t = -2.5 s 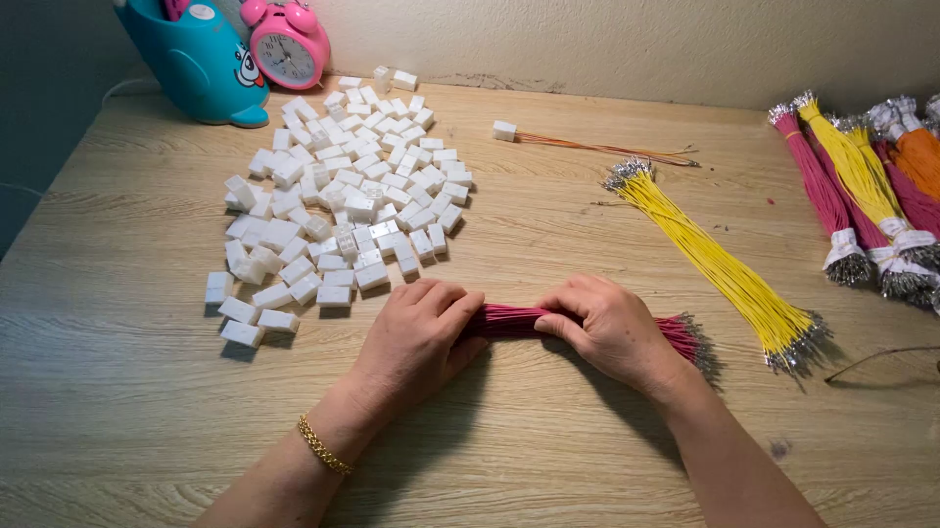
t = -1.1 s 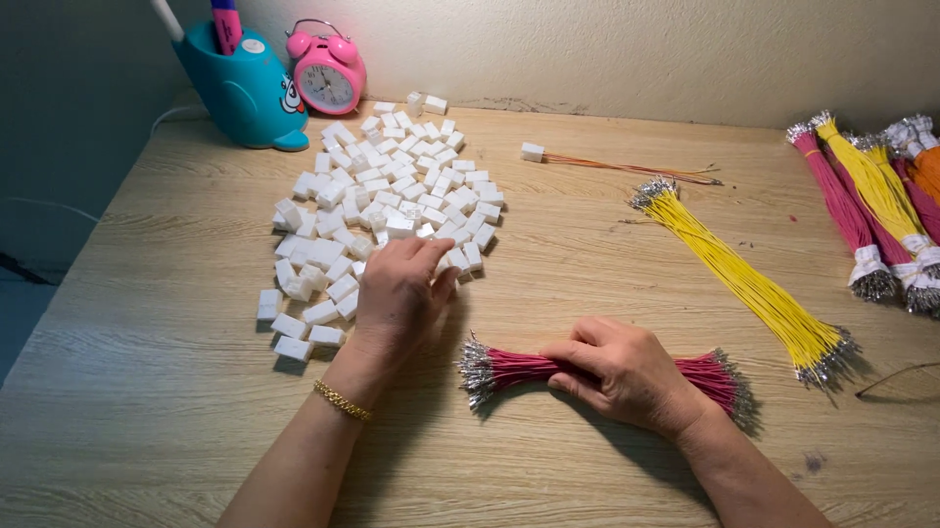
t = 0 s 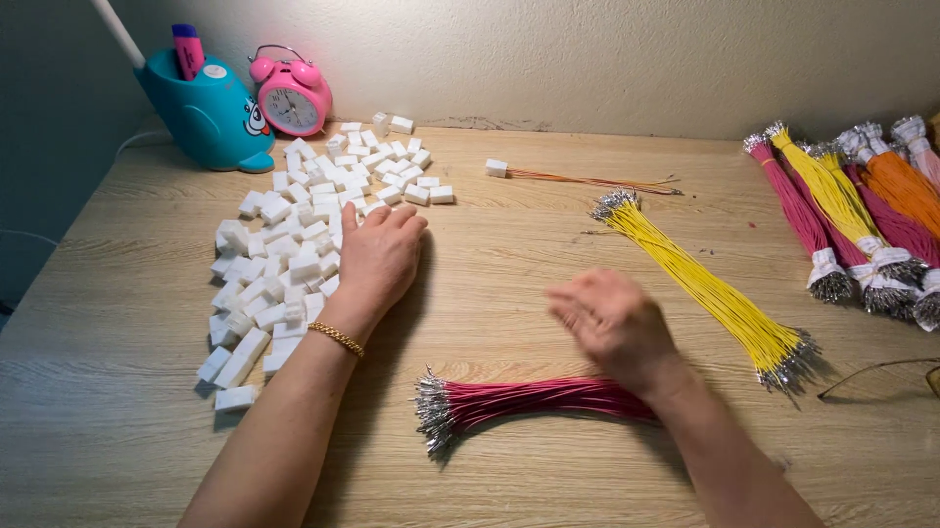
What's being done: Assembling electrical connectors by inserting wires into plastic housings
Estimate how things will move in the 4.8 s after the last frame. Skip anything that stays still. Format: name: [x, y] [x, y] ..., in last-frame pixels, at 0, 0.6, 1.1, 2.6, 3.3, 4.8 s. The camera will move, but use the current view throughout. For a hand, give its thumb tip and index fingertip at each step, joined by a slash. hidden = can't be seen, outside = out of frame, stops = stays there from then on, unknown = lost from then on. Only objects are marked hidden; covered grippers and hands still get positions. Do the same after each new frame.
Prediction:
loose bundle of yellow wires: [702, 285] [706, 282] [775, 334] [768, 336] stops
white connector housing: hidden hidden hidden hidden [484, 241] [503, 257]
single red wire: hidden hidden hidden [575, 311] [593, 252] [594, 290]
left hand: [418, 235]/[420, 228] [415, 234]/[414, 236] [398, 241]/[413, 241] [477, 243]/[480, 233] [490, 236]/[492, 235] [497, 266]/[501, 239]
right hand: [550, 310]/[546, 298] [650, 254]/[660, 238] [720, 293]/[729, 279] [515, 306]/[512, 316] [529, 234]/[527, 233] [512, 243]/[512, 245]

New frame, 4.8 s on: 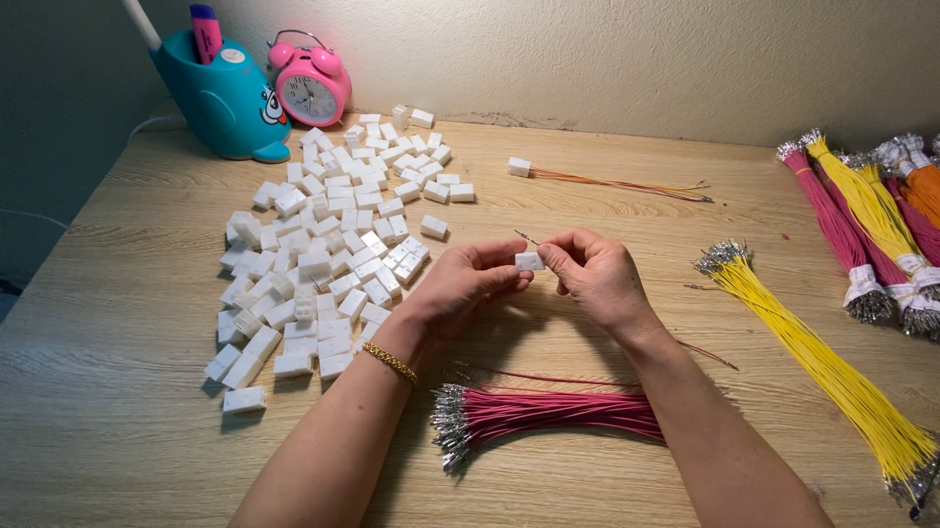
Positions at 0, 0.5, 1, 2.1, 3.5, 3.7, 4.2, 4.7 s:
white connector housing: [529, 261] [513, 257] [510, 253] [510, 249] [514, 256] stops
single red wire: [624, 301] [630, 298] [632, 271] [635, 265] [625, 276] stops
left hand: [522, 271]/[526, 242] [508, 259]/[512, 239] [507, 259]/[507, 234] [507, 256]/[509, 236] [511, 263]/[516, 243] stops
right hand: [539, 247]/[538, 249] [552, 242]/[549, 241] [555, 249]/[552, 252] [558, 250]/[560, 253] [536, 260]/[543, 267] stops

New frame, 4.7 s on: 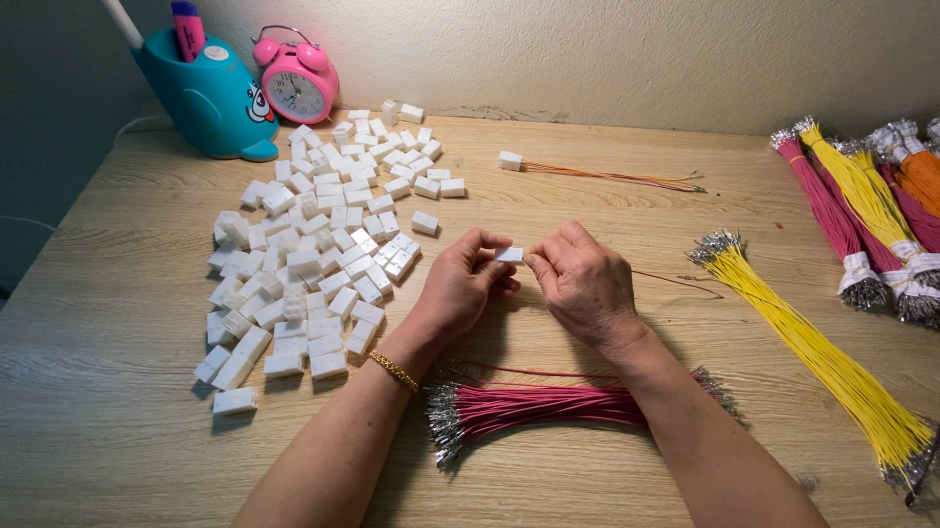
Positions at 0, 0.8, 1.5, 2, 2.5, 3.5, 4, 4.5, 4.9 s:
right hand: [529, 255]/[536, 262] [537, 249]/[537, 250] [539, 250]/[540, 253] [536, 255]/[538, 259] [535, 253]/[536, 258] [531, 254]/[536, 261] [534, 251]/[534, 255] [531, 259]/[530, 258] [646, 288]/[638, 290]

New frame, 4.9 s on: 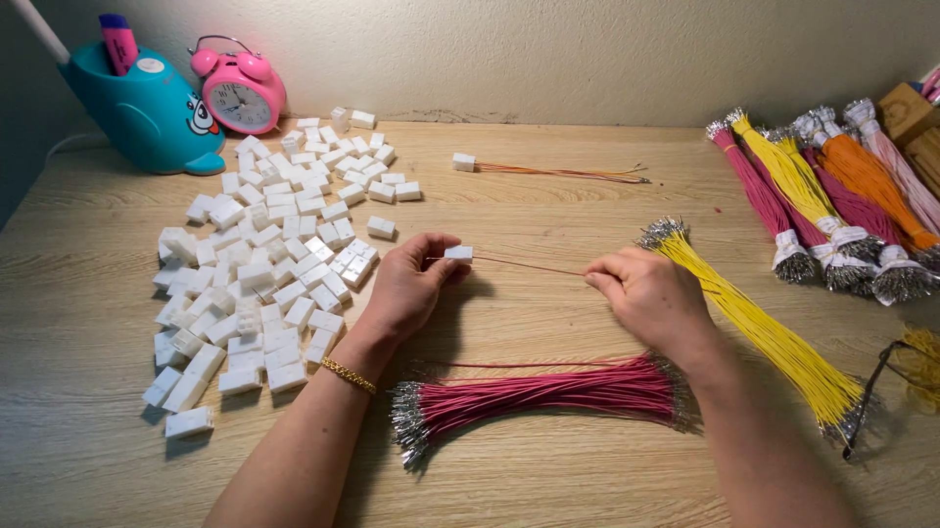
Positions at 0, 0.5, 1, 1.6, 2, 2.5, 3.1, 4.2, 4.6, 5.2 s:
white connector housing: [458, 254] [456, 263] [459, 265] [459, 265] [459, 264] [460, 265] [460, 266] [463, 264] [464, 264] [471, 269]
single red wire: [558, 270] [566, 288] [568, 288] [570, 288] [570, 288] [571, 289] [571, 289] [564, 285] [570, 284] [575, 292]
single yellow wire: hidden hidden hidden hidden hidden hidden [742, 307] [631, 243] [573, 264] [575, 272]
right hand: [594, 275]/[587, 277] [660, 264]/[659, 256] [653, 266]/[655, 256] [691, 260]/[698, 249] [701, 255]/[703, 250] [679, 277]/[683, 270] [690, 266]/[694, 272] [582, 230]/[577, 230] [505, 249]/[505, 253] [482, 262]/[479, 260]

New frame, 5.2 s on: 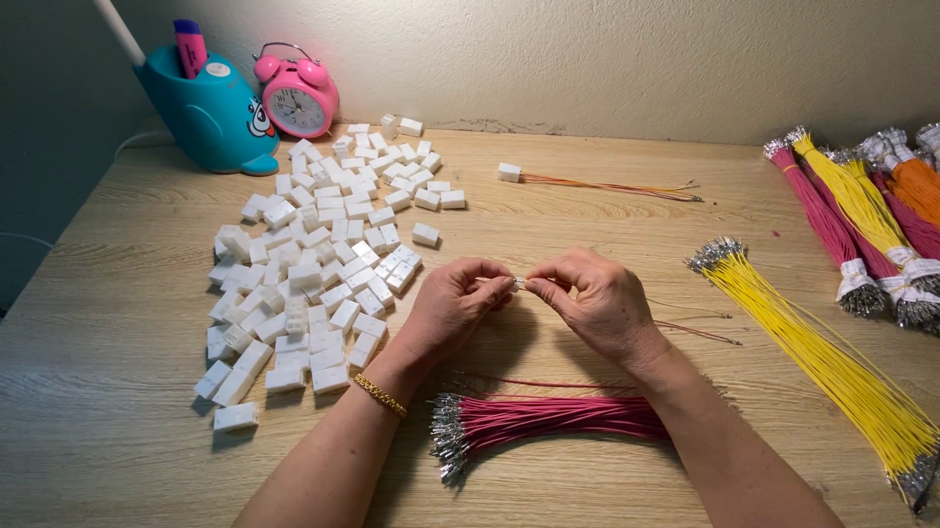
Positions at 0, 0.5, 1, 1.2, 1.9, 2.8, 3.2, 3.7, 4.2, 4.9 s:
single red wire: [624, 314] [625, 313] [623, 311] [617, 305] [623, 312] [628, 321] [627, 323] [626, 326] [630, 342] [631, 346]
single yellow wire: [629, 295] [623, 302] [623, 296] [620, 280] [621, 277] [622, 282] [621, 282] [621, 299] stops
left hand: [510, 282]/[512, 272] [513, 282]/[512, 273] [506, 276]/[511, 265] [496, 271]/[502, 250] [505, 288]/[509, 260] [509, 292]/[511, 267] stops

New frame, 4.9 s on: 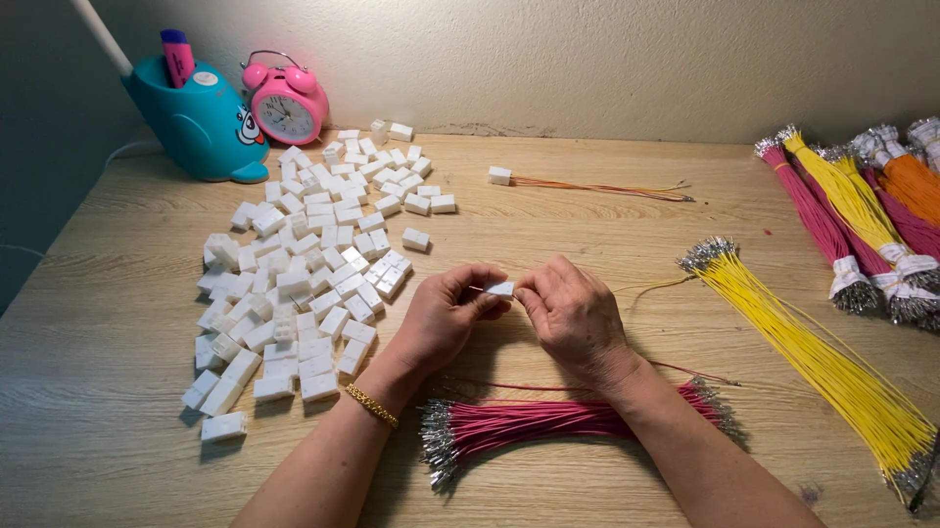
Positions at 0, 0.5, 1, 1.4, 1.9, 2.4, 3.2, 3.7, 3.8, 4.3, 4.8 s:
single red wire: [623, 349] [624, 349] [625, 349] [624, 345] [626, 349] [627, 345] [623, 310] [623, 310] [622, 313] [619, 306] [620, 306]
right hand: [516, 290]/[522, 291] [516, 290]/[525, 293] [516, 291]/[524, 293] [521, 286]/[524, 286] [520, 285]/[527, 290] [521, 281]/[526, 286] [523, 284]/[523, 285] [520, 287]/[524, 289] [521, 286]/[525, 288] [539, 278]/[539, 277] [527, 284]/[526, 280]

